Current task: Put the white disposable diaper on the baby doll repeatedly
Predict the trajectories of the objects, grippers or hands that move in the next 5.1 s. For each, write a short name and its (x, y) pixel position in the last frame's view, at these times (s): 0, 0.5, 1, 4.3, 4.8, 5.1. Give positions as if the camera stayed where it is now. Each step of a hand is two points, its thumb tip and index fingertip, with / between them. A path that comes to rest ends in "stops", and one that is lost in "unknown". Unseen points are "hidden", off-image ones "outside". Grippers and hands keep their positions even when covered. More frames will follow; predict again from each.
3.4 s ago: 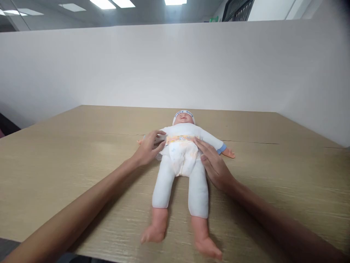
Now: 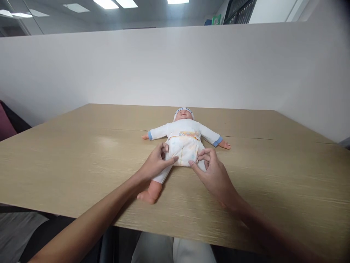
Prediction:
left hand: (179, 158)/(167, 153) (183, 160)/(177, 161) (179, 154)/(177, 156) unknown
right hand: (191, 161)/(200, 157) (189, 161)/(192, 164) (192, 160)/(195, 160) unknown

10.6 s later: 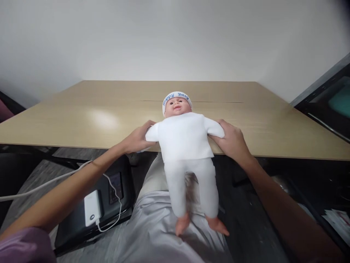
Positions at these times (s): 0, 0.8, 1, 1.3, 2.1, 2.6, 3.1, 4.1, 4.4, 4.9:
baby doll in white outfit: (187, 152) (180, 116) (179, 111) (177, 109) (176, 101) stops
white disposable diaper: (192, 191) (192, 191) (192, 191) (192, 191) (192, 191) (192, 191) (192, 191) (202, 199) (184, 182) (182, 178)
left hand: (158, 144)/(158, 129) (161, 114)/(161, 106) (162, 110)/(161, 102) (159, 108)/(156, 102) (155, 103)/(152, 97) (149, 106)/(146, 104) (171, 197)/(171, 195) (197, 237)/(193, 198) (182, 189)/(182, 176) (182, 191)/(180, 178)
right hand: (208, 132)/(211, 129) (195, 113)/(200, 109) (194, 108)/(198, 103) (196, 108)/(196, 102) (197, 105)/(199, 98) (205, 108)/(209, 103) (206, 178)/(207, 169) unknown

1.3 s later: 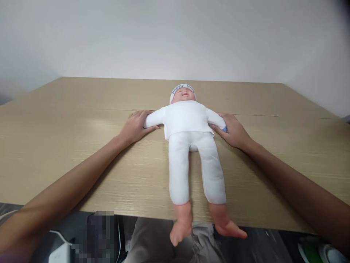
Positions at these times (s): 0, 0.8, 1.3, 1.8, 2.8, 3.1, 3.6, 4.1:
baby doll in white outfit: (189, 134) (185, 117) (185, 118) (192, 134) stops
white disposable diaper: (201, 241) (201, 241) (201, 241) (201, 241) outside outside outside (192, 228)
left hand: (160, 127)/(154, 114) (153, 116)/(148, 105) (144, 120)/(140, 115) outside unknown
right hand: (214, 127)/(213, 116) (215, 121)/(216, 109) (225, 125)/(229, 115) outside/(242, 245) unknown

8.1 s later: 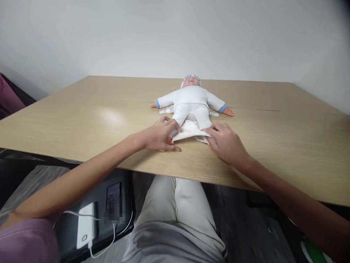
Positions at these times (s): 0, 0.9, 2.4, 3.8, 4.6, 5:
white disposable diaper: (190, 130) (191, 106) (190, 117) (188, 113) (187, 117) (188, 117)
left hand: (179, 150)/(180, 134) (183, 92)/(184, 98) (210, 110)/(205, 104) (168, 111)/(165, 110) (181, 95)/(177, 106) (180, 97)/(176, 99)

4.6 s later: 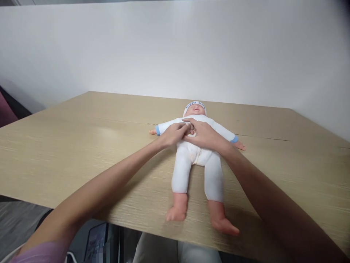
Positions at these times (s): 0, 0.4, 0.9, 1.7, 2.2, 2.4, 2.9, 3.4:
left hand: (191, 125)/(185, 136) (188, 126)/(183, 126) (190, 134)/(190, 136) (197, 160)/(189, 162) (195, 157)/(185, 155) (194, 154)/(180, 149) (198, 160)/(188, 159) (194, 153)/(189, 153)
right hand: (183, 136)/(180, 122) (189, 129)/(184, 122) (199, 149)/(196, 146) (203, 165)/(205, 165) (203, 167)/(206, 161) (205, 164)/(215, 156) (206, 161)/(211, 167) (208, 161)/(210, 161)

